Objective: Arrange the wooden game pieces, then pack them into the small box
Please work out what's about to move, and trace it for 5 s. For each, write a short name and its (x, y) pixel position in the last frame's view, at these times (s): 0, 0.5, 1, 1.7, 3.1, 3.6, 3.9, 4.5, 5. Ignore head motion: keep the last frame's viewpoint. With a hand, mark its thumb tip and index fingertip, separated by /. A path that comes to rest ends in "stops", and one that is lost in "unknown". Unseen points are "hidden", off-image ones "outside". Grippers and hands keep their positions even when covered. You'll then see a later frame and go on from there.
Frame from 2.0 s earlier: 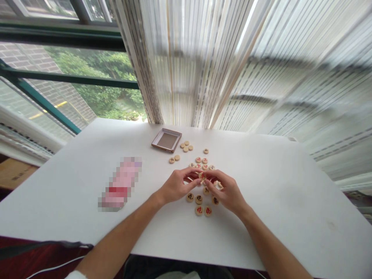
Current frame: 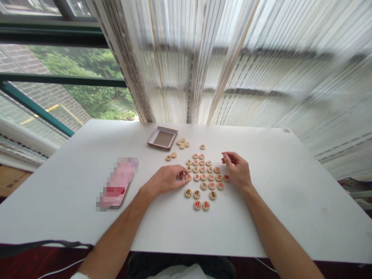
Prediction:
round wooden piece with black character: (187, 144) (187, 144) (187, 144) (187, 144) (187, 144) (190, 152) (193, 157) (200, 172) (197, 175)
left hand: (188, 180)/(187, 176) (188, 180)/(187, 176) (188, 180)/(187, 176) (196, 182)/(198, 179) (188, 146)/(189, 142) (190, 150)/(193, 148) (195, 148)/(199, 143) (198, 176)/(198, 170) (199, 181)/(196, 177)
right hand: (224, 155)/(222, 154) (226, 153)/(224, 153) (225, 153)/(224, 153) (225, 153)/(223, 154) (225, 153)/(222, 154) (225, 153)/(221, 154) (224, 154)/(222, 153) (204, 178)/(200, 170) (203, 177)/(197, 173)

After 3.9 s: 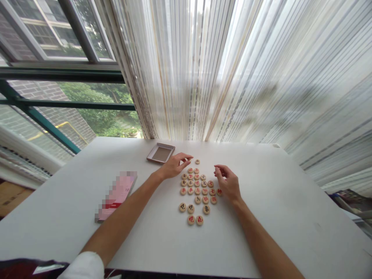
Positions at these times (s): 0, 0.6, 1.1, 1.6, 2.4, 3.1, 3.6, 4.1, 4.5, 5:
round wooden piece with black character: (187, 171) (193, 185) (190, 188) (191, 186) (191, 187) (192, 190) (191, 186) (190, 186) stops
left hand: (190, 162)/(193, 158) (191, 189)/(191, 183) (192, 194)/(189, 190) (191, 192)/(193, 182) (191, 194)/(193, 183) (190, 196)/(194, 185) (190, 193)/(192, 181) (192, 192)/(192, 185) (192, 192)/(190, 188) (188, 185)/(193, 184)
right hand: (216, 168)/(215, 167) (197, 191)/(193, 183) (195, 190)/(190, 187) (195, 189)/(193, 184) (194, 189)/(192, 185) (196, 188)/(193, 187) (194, 189)/(192, 183) (193, 192)/(191, 186) (192, 195)/(188, 189) (193, 193)/(191, 186)

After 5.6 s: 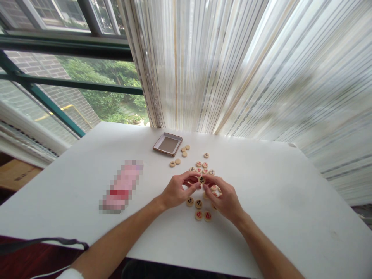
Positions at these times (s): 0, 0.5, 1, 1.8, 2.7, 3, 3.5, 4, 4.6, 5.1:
left hand: (200, 186)/(202, 176) (201, 190)/(204, 180) (202, 193)/(205, 182) (200, 185)/(202, 177) (199, 182)/(200, 182) (197, 182)/(201, 179) (201, 188)/(203, 177) (202, 194)/(205, 182) stops
right hand: (206, 186)/(203, 177) (204, 187)/(203, 181) (207, 184)/(204, 184) (206, 185)/(203, 178) (202, 191)/(200, 184) (204, 189)/(202, 181) (207, 185)/(203, 179) (204, 188)/(204, 184) stops

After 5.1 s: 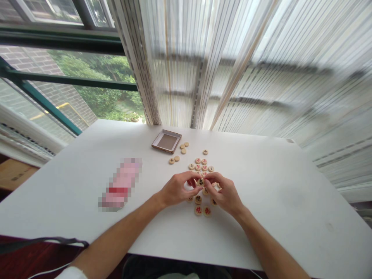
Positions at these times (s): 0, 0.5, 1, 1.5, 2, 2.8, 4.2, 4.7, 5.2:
round wooden piece with black character: (201, 182) (203, 184) (203, 185) (206, 195) (206, 190) (208, 200) stops
left hand: (202, 189)/(203, 178) (203, 190)/(204, 182) (201, 189)/(202, 184) (206, 199)/(209, 196) (205, 193)/(205, 190) (197, 183)/(200, 181) (197, 182)/(200, 180) (197, 183)/(200, 180) (194, 182)/(196, 181)
right hand: (206, 181)/(204, 180) (209, 181)/(208, 178) (206, 182)/(207, 184) (219, 170)/(218, 171) (207, 189)/(209, 189) (209, 199)/(213, 203) (212, 202)/(209, 202) (219, 211)/(205, 202) (228, 212)/(217, 204)

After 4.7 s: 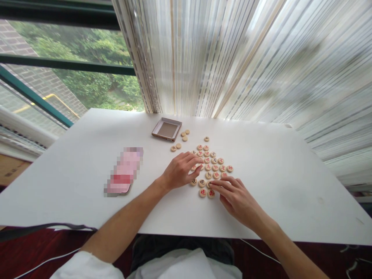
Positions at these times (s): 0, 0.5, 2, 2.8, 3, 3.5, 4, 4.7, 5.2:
left hand: (200, 167)/(203, 165) (198, 166)/(200, 166) (200, 196)/(207, 191) (191, 188)/(198, 182) (190, 188)/(196, 181) (195, 190)/(198, 182) (202, 148)/(205, 143) unknown
right hand: (221, 192)/(208, 185) (230, 193)/(220, 186) (217, 204)/(211, 190) (217, 200)/(213, 185) (217, 200)/(214, 185) (221, 197)/(216, 185) (221, 200)/(214, 191) (241, 169)/(235, 164) (226, 140)/(221, 139)

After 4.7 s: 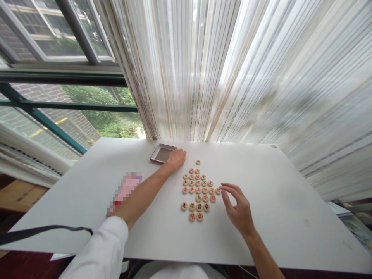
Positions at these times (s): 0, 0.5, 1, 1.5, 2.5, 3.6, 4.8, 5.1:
right hand: (224, 193)/(220, 188) (212, 166)/(208, 164) (220, 165)/(217, 163) (219, 166)/(216, 164) (196, 184)/(196, 182) (195, 187)/(197, 187) (194, 189)/(192, 183) (193, 192)/(191, 187)

